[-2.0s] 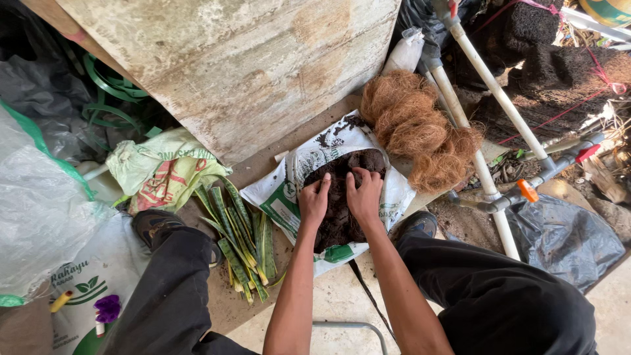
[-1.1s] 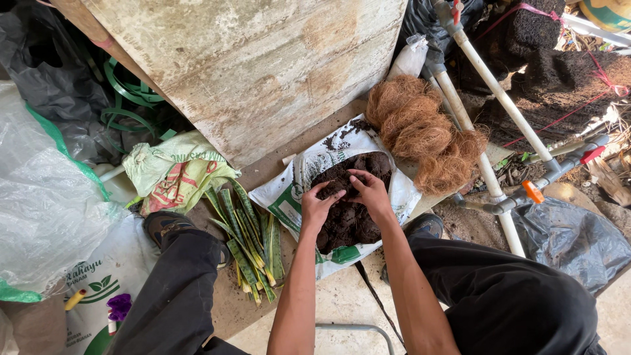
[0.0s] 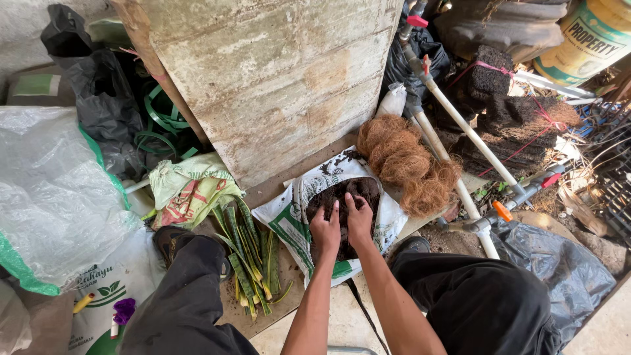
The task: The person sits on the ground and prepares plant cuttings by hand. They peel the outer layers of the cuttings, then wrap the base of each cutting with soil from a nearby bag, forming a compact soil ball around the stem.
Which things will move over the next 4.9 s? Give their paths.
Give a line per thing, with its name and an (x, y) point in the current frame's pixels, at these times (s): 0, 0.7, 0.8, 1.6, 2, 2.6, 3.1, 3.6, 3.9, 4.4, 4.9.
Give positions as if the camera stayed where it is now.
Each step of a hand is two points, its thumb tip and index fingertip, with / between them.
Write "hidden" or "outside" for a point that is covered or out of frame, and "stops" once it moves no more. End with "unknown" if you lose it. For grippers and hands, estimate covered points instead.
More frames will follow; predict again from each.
dark soil ball: hidden hidden hidden (366, 226) (372, 222) (356, 211) (363, 156) (338, 191) (339, 191) (348, 200) (346, 202)
left hand: (337, 202)/(327, 205) (344, 213)/(336, 211) (346, 214)/(335, 213) (334, 220)/(332, 225) (318, 218)/(311, 218) (325, 202)/(325, 195) (362, 173)/(349, 143) (344, 188)/(338, 183) (338, 189)/(336, 180) (350, 190)/(348, 196) (353, 198)/(347, 191)
right hand: (347, 193)/(349, 195) (348, 200)/(341, 204) (352, 197)/(346, 211) (367, 206)/(370, 218) (372, 206)/(361, 210) (362, 192)/(351, 192) (367, 136)/(363, 137) (338, 175)/(335, 185) (334, 174)/(335, 185) (344, 179)/(345, 190) (344, 182)/(341, 193)

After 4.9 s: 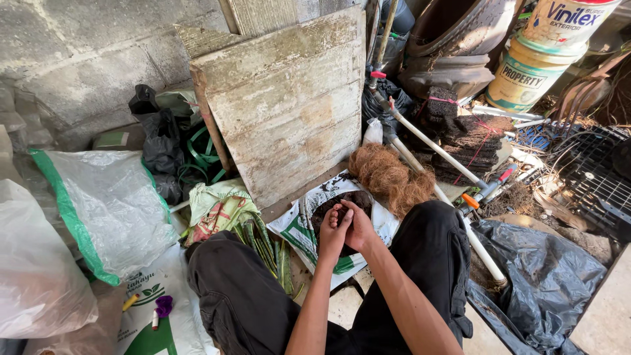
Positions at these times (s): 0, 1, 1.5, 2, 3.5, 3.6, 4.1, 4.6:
left hand: (350, 211)/(345, 209) (335, 207)/(340, 211) (346, 211)/(344, 220) (347, 217)/(346, 216) (347, 213)/(344, 211) (346, 214)/(344, 216) (349, 225)/(347, 222) (351, 216)/(350, 215)
right hand: (342, 201)/(340, 209) (337, 199)/(328, 204) (343, 200)/(343, 211) (344, 201)/(345, 211) (343, 200)/(343, 210) (343, 201)/(342, 210) (348, 203)/(347, 214) (349, 203)/(348, 213)

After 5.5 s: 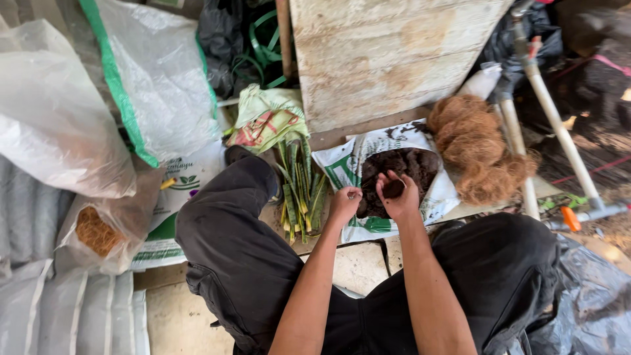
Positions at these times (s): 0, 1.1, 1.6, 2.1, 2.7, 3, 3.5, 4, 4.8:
dark soil ball: (392, 188) (352, 214) (358, 193) (353, 164) (352, 163) (352, 166) (355, 167) stops
green snake plant cutting: hidden hidden (329, 169) (316, 131) (318, 155) (322, 163) (334, 176) (332, 165) (337, 176)
left hand: (363, 191)/(362, 189) (316, 215)/(305, 211) (340, 183)/(337, 176) (341, 150)/(336, 136) (343, 162)/(340, 156) (348, 168)/(343, 159) (352, 175)/(349, 157) (338, 165)/(337, 159) (350, 178)/(347, 171)
right hand: (404, 171)/(389, 168) (352, 196)/(343, 198) (361, 175)/(353, 172) (360, 145)/(354, 149) (359, 146)/(342, 144) (356, 146)/(349, 152) (348, 149)/(344, 161) (361, 144)/(351, 154) (364, 148)/(359, 165)

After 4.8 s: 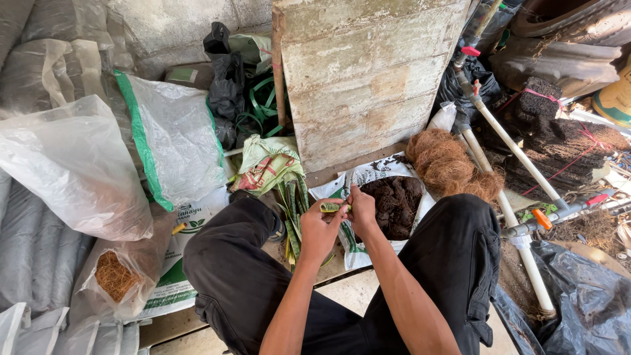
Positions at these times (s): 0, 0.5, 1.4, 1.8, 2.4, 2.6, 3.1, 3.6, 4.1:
green snake plant cutting: (333, 207) (320, 201) (320, 202) (323, 207) (318, 204) (319, 207) (314, 197) (328, 213) (325, 209)
left hand: (345, 208)/(342, 203) (318, 195)/(322, 197) (326, 200)/(328, 193) (335, 205)/(339, 203) (326, 197)/(332, 196) (330, 200)/(335, 197) (316, 193)/(318, 192) (339, 201)/(342, 212) (335, 199)/(335, 199)
right hand: (354, 185)/(352, 200) (353, 175)/(344, 187) (354, 177)/(347, 191) (353, 181)/(349, 199) (360, 173)/(350, 196) (360, 177)/(351, 200) (342, 191)/(328, 199) (350, 187)/(350, 203) (350, 184)/(340, 196)

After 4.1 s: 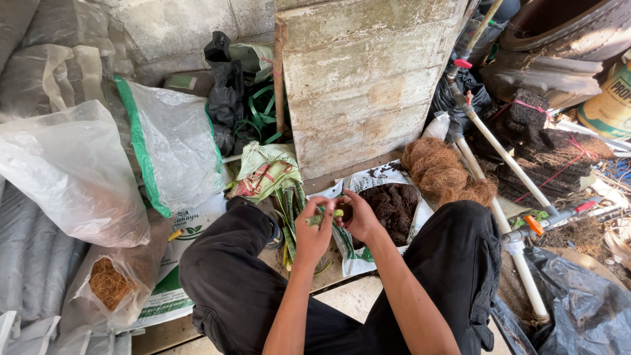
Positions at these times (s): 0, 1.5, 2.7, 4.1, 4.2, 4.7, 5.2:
dark soil ball: (345, 211) (340, 221) (354, 233) (345, 233) (346, 234) (338, 239) (340, 232)
green snake plant cutting: (323, 216) (305, 217) (312, 222) (316, 224) (316, 224) (319, 224) (310, 225)
left hand: (333, 206)/(333, 206) (291, 200)/(302, 213) (306, 202)/(305, 225) (337, 217)/(324, 237) (340, 219)/(334, 237) (342, 219)/(341, 225) (322, 210)/(314, 230)
right hand: (347, 191)/(338, 203) (339, 202)/(333, 217) (348, 192)/(321, 207) (333, 214)/(333, 230) (336, 214)/(329, 226) (331, 217)/(334, 234) (337, 204)/(334, 223)

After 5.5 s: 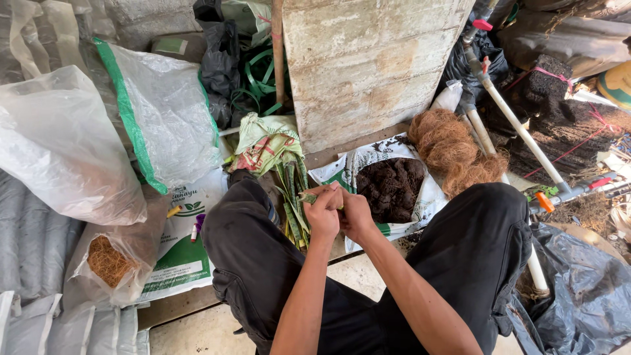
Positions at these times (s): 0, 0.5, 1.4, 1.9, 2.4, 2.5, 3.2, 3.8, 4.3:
dark soil ball: (343, 210) (345, 214) (348, 225) (378, 202) (382, 215) (376, 221) (361, 238) (365, 239) (366, 237)
green snake plant cutting: (312, 199) (323, 206) (329, 208) (345, 155) (358, 181) (357, 187) (343, 201) (350, 203) (352, 201)
left hand: (333, 187)/(328, 206) (344, 189)/(337, 209) (347, 199)/(335, 219) (377, 175)/(373, 164) (379, 204)/(383, 202) (375, 212)/(380, 210) (361, 229)/(362, 225) (368, 232)/(368, 228) (370, 229)/(371, 226)
right hand: (341, 187)/(338, 200) (338, 189)/(335, 197) (331, 212)/(347, 215) (385, 175)/(371, 177) (408, 171)/(406, 178) (404, 194)/(406, 190) (389, 224)/(405, 202) (392, 215)/(384, 195) (385, 206)/(391, 197)

